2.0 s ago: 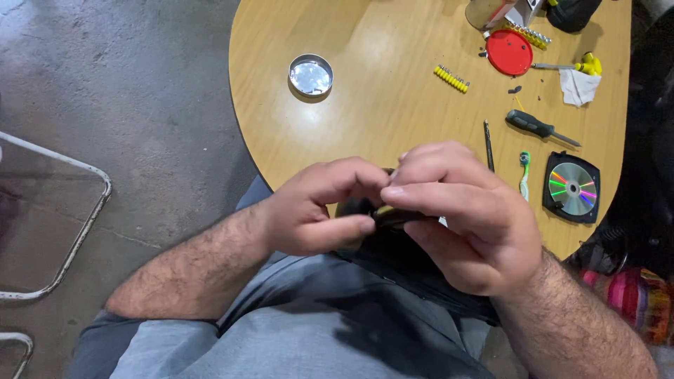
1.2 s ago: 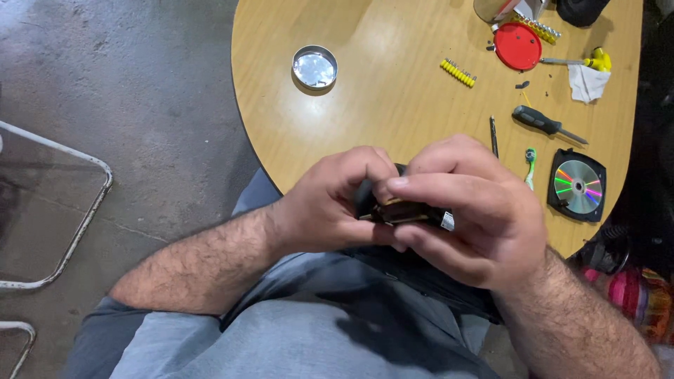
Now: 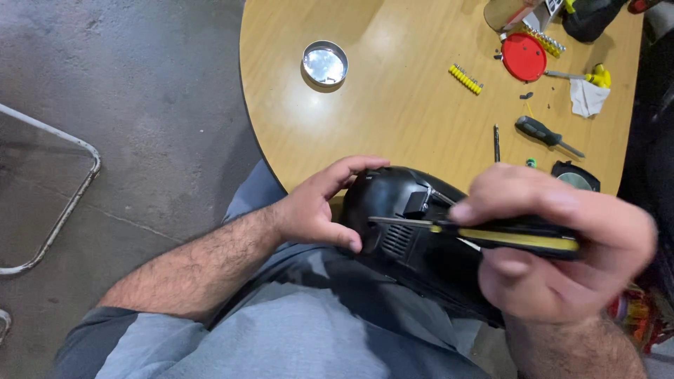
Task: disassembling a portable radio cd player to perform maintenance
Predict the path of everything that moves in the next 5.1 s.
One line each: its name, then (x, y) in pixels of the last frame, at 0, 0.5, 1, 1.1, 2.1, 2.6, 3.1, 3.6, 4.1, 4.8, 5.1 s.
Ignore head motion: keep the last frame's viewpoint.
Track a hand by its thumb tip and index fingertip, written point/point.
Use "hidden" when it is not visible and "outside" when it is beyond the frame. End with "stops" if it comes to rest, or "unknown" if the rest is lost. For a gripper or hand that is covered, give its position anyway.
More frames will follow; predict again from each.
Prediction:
black portable radio CD player: (421, 242) (424, 247) (421, 261) (421, 263) (422, 238) (421, 236) (433, 240) (425, 239) (418, 240) stops
black and yellow screwdriver: (479, 232) (567, 212) (515, 239) (509, 240) (420, 146) (417, 138) (418, 143) (407, 147) (405, 155) (406, 150) (394, 152)
left hand: (359, 244)/(381, 162) (346, 270)/(367, 175) (345, 299)/(365, 200) (345, 301)/(366, 200) (349, 251)/(375, 163) (344, 235)/(366, 152) (384, 169)/(402, 149) (391, 170)/(389, 157) (356, 242)/(382, 152) (394, 169)/(408, 154) (405, 177)/(392, 145)
right hand: (477, 269)/(514, 207) (611, 266)/(638, 176) (582, 288)/(660, 205) (534, 276)/(622, 220) (427, 148)/(414, 121) (433, 135)/(414, 107) (446, 138)/(427, 112) (433, 145)/(420, 111) (424, 159)/(404, 133) (448, 142)/(404, 122) (412, 142)/(405, 126)

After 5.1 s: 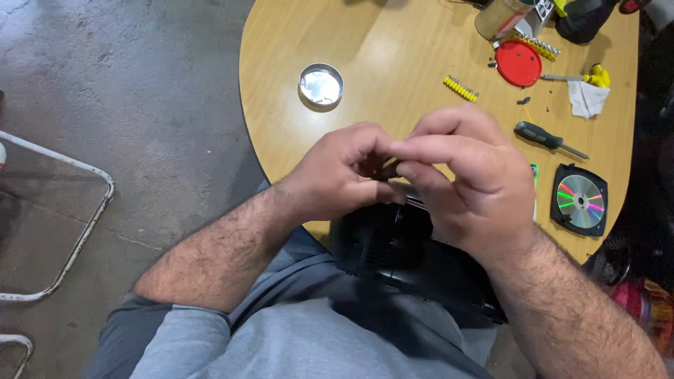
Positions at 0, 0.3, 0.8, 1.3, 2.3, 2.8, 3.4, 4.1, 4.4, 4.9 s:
black portable radio CD player: (416, 251) (417, 252) (415, 252) (409, 244) (420, 272) (429, 272) (431, 266) (423, 240) (430, 219) (442, 179)
black and yellow screwdriver: (388, 169) (403, 168) (400, 170) (373, 157) (490, 234) (527, 197) (547, 177) (496, 176) (500, 194) (500, 194)
left hand: (401, 193)/(387, 162) (393, 192)/(387, 166) (364, 240)/(385, 174) (356, 217)/(374, 171) (356, 304)/(369, 180) (348, 307)/(370, 211) (356, 283)/(372, 207) (373, 223)/(384, 188) (381, 198)/(391, 164) (380, 162)/(386, 132)
right hand: (403, 161)/(394, 146) (413, 182)/(394, 146) (418, 161)/(414, 138) (389, 146)/(374, 134) (504, 259)/(565, 200) unknown

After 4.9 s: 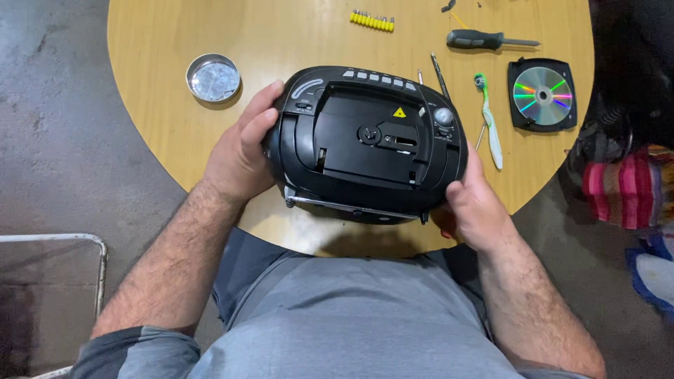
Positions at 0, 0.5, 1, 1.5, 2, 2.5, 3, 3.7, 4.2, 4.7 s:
black portable radio CD player: (365, 142) (366, 123) (363, 92) (365, 69) (357, 55) (363, 42) (356, 66) (343, 70) (349, 65) (349, 65)
left hand: (300, 146)/(277, 118) (294, 186)/(281, 86) (305, 153)/(266, 52) (306, 115)/(274, 27) (271, 70)/outside (251, 37)/outside (248, 49)/(268, 46) (261, 81)/(275, 57) (255, 154)/(242, 129) (261, 154)/(254, 147)
right hand: (460, 175)/(447, 133) (424, 175)/(452, 110) (407, 162)/(474, 76) (418, 126)/(472, 45) (421, 78)/(460, 10) (454, 41)/outside (468, 59)/(460, 15) (418, 65)/(426, 31) (380, 186)/(372, 157) (344, 189)/(360, 142)

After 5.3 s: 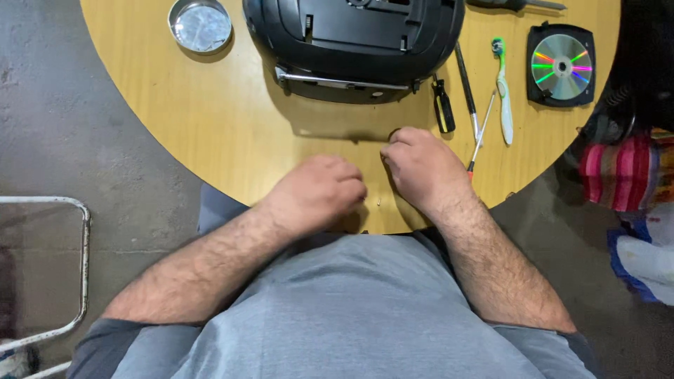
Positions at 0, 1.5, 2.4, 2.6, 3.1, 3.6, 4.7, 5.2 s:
black portable radio CD player: (354, 37) (354, 37) (354, 37) (354, 37) (359, 8) (353, 78) (363, 157) (366, 165)
small metal screw: (379, 201) (348, 189) (183, 17) hidden hidden hidden hidden hidden
small metal screw: hidden (366, 175) (186, 26) hidden hidden hidden hidden hidden
left hand: (362, 192)/(352, 193) (366, 174)/(342, 163) (195, 33)/(189, 24) (185, 22)/(185, 19) (283, 43)/outside (277, 100)/(237, 28) (310, 137)/(293, 54) (312, 148)/(292, 63)
right hand: (387, 160)/(390, 155) (364, 179)/(364, 176) (360, 216)/(352, 205) (368, 210)/(361, 200) (448, 60)/(491, 4) (417, 177)/(457, 106) (392, 134)/(390, 49) (331, 117)/(299, 66)

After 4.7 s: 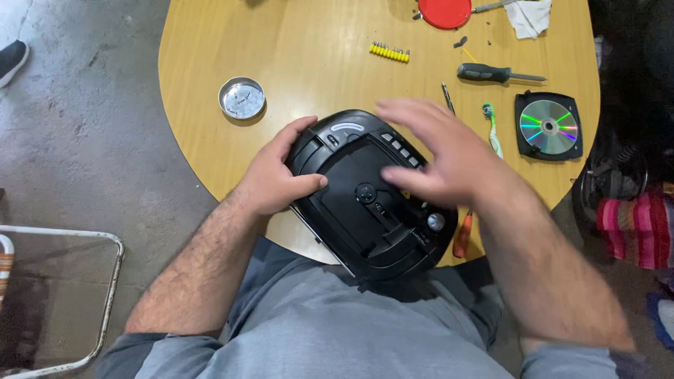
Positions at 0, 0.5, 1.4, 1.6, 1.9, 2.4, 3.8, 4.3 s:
left hand: (324, 179)/(314, 116) (325, 187)/(313, 122) (322, 192)/(307, 128) (320, 192)/(307, 128) (319, 191)/(300, 131) (313, 193)/(305, 127) (317, 194)/(296, 133) (319, 194)/(303, 125)
right hand: (388, 176)/(385, 113) (341, 162)/(318, 124) (351, 148)/(332, 122) (417, 153)/(397, 111) (429, 277)/(450, 182) (419, 284)/(440, 189) (430, 243)/(454, 175) (443, 236)/(460, 175)

